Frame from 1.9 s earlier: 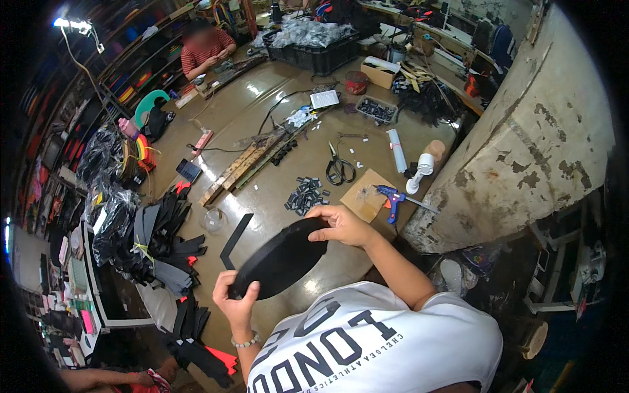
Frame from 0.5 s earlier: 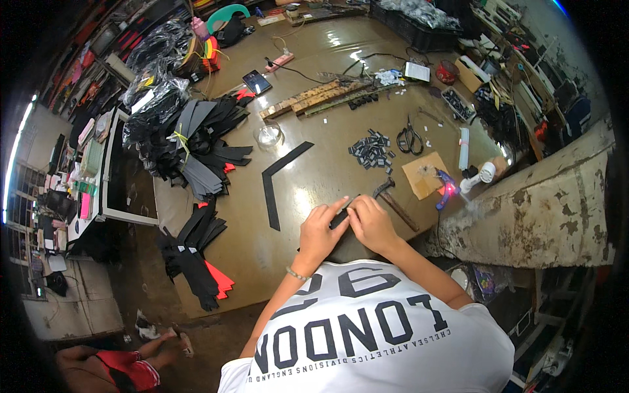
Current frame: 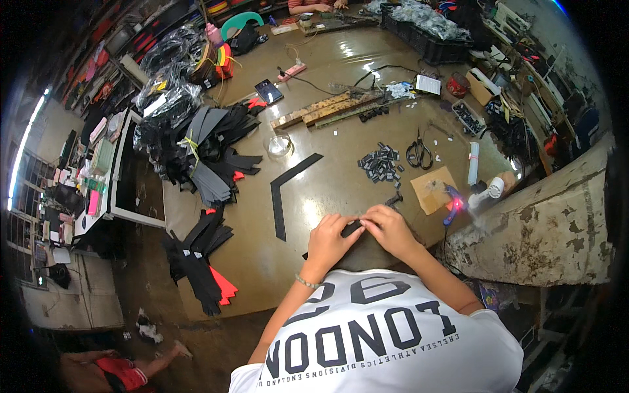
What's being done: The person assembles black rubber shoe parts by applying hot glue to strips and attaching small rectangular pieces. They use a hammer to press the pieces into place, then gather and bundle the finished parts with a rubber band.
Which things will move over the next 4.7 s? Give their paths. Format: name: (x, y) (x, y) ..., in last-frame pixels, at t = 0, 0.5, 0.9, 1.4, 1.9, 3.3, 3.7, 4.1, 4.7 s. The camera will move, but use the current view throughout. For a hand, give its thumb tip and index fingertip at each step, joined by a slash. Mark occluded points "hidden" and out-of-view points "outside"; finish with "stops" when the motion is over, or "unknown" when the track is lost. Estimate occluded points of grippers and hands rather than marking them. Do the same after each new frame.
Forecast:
black webbing roll: (352, 230) (352, 231) (353, 229) (347, 234) (351, 233) (343, 212) (329, 231) (319, 230) (319, 230)
left hand: (359, 230)/(355, 219) (359, 232)/(357, 220) (361, 229)/(358, 217) (355, 235)/(353, 222) (350, 232)/(349, 223) (346, 217)/(336, 218) (317, 218)/(313, 220) (297, 199)/(295, 202) (375, 156)/(372, 160)
right hand: (366, 224)/(364, 219) (369, 237)/(364, 225) (370, 233)/(365, 218) (361, 232)/(361, 224) (389, 186)/(387, 187) (388, 201)/(379, 172) (333, 203)/(336, 202) (330, 197)/(328, 191) (382, 147)/(383, 153)

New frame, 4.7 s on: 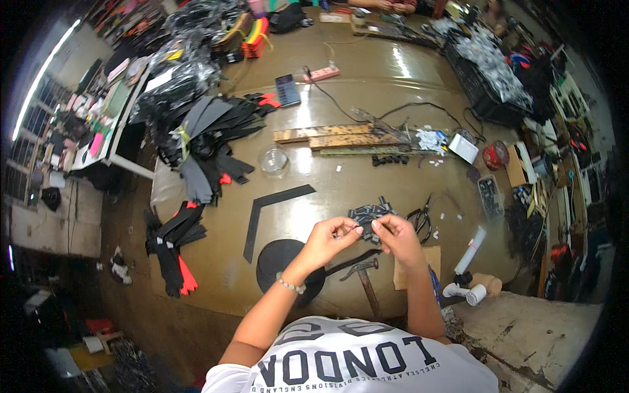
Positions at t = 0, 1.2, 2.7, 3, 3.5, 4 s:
left hand: (360, 232)/(357, 230) (405, 141)/(398, 145) (398, 125)/(397, 123) (372, 128)/(373, 134) (301, 143)/(302, 152) (298, 142)/(299, 152)
right hand: (372, 224)/(372, 227) (415, 142)/(416, 147) (422, 128)/(420, 124) (398, 139)/(399, 139) (418, 133)/(422, 137) (415, 131)/(416, 133)

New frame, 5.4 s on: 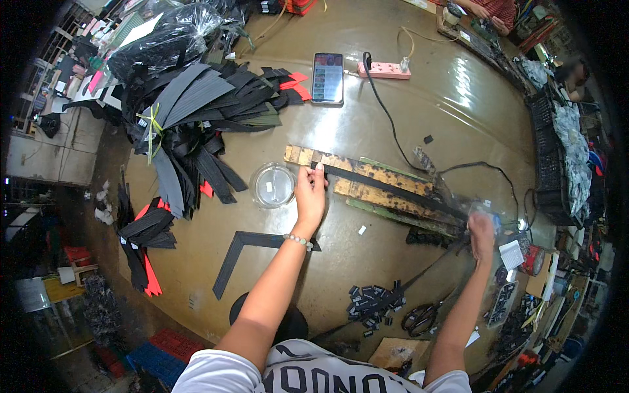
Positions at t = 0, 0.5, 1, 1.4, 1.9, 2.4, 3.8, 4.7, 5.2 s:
black webbing roll: (289, 324) (289, 324) (273, 330) (272, 307) (271, 306) (267, 316) (223, 335) (229, 342) (232, 349)
narrow black webbing strip: (391, 190) (398, 190) (370, 235) stops
left hand: (320, 166)/(318, 176) (322, 160)/(320, 169) (289, 312)/(287, 299) (294, 336)/(295, 316) (291, 335)/(295, 321) (264, 349)/(273, 343) (226, 339)/(216, 327) (231, 341)/(228, 329) (234, 349)/(231, 341)
right hand: (470, 220)/(475, 221) (495, 232)/(499, 231) (515, 325)/(524, 317) (416, 349)/(429, 352) (311, 333)/(306, 322) (297, 352)/(300, 346) (236, 317)/(244, 319) (244, 330)/(253, 334) (252, 336)/(257, 340)

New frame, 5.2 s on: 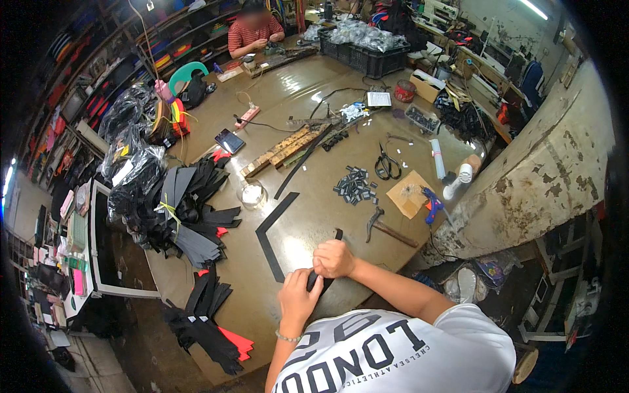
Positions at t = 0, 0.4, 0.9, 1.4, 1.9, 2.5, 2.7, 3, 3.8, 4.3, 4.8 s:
black webbing roll: (317, 279) (316, 274) (317, 265) (327, 257) (327, 257) (325, 262) (325, 265) (327, 270) (333, 272) (322, 237) (219, 186)
left hand: (319, 279)/(311, 274) (315, 274)/(304, 269) (320, 265)/(310, 256) (317, 259)/(318, 246) (321, 255)/(315, 253) (323, 263)/(319, 256) (324, 264)/(320, 256) (327, 265)/(324, 256) (337, 284)/(324, 280) (295, 308)/(294, 307) (317, 307)/(318, 307)
right hand: (317, 258)/(324, 260) (316, 244)/(325, 249) (313, 241)/(321, 244) (339, 220)/(341, 221) (395, 201)/(395, 200) (328, 242)/(324, 239) (328, 245)/(324, 242) (333, 250)/(328, 246) (345, 264)/(329, 250) (315, 209)/(325, 214) (224, 172)/(232, 178)

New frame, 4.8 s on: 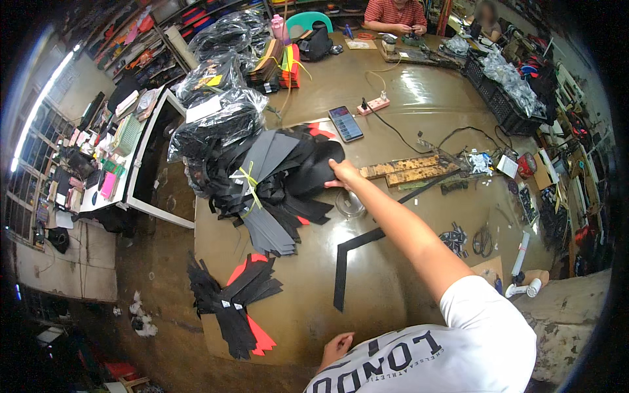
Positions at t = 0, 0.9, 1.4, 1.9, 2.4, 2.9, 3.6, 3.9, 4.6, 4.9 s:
narrow black webbing strip: (423, 189) (423, 189) (423, 189) (423, 189) (423, 189) (423, 189) (425, 187) (413, 296) (387, 290) (380, 293)
left hand: (351, 337)/(351, 335) (335, 367)/(336, 367) (338, 361)/(338, 363) (364, 383)/(367, 385) (355, 371)/(356, 372) (359, 320)/(356, 316) (390, 204)/(386, 197) (404, 329)/(408, 323) (387, 350)/(386, 346) (386, 351)/(384, 347)
right hand: (328, 157)/(332, 165) (430, 352)/(432, 350) (431, 361)/(425, 360) (419, 314)/(416, 311) (394, 306)/(395, 298) (395, 329)/(398, 322) (378, 327)/(379, 316) (416, 353)/(397, 352) (387, 265)/(389, 262) (376, 255)/(384, 246)

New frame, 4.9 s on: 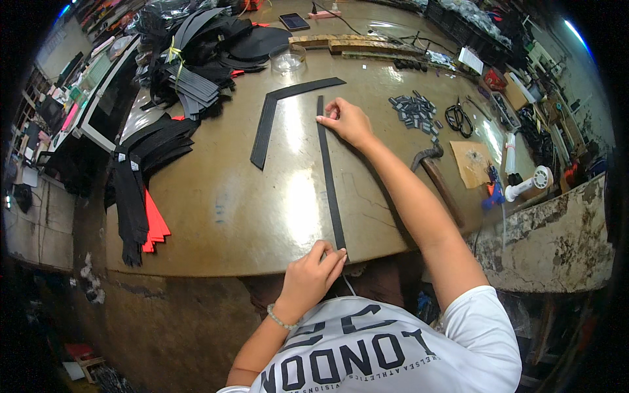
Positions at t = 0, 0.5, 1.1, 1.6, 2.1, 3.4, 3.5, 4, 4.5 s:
narrow black webbing strip: (328, 175) (321, 174) (327, 177) (330, 176) (332, 179) (339, 177) (341, 176) (334, 176) (328, 171)
blue hot glue gun: (495, 190) (495, 190) (500, 166) (451, 156) (372, 177) (466, 163) stops
black V-shaped rubber piece: (272, 96) (272, 96) (272, 96) (272, 96) (272, 96) (272, 96) (276, 96) (267, 105) (330, 186)
right hand: (320, 121)/(331, 116) (478, 165)/(476, 177) (494, 174)/(503, 178) (453, 170)/(460, 157) (374, 190)/(380, 169) (315, 102)/(306, 89) (289, 97)/(285, 82) (302, 113)/(275, 95) (340, 189)/(340, 176)

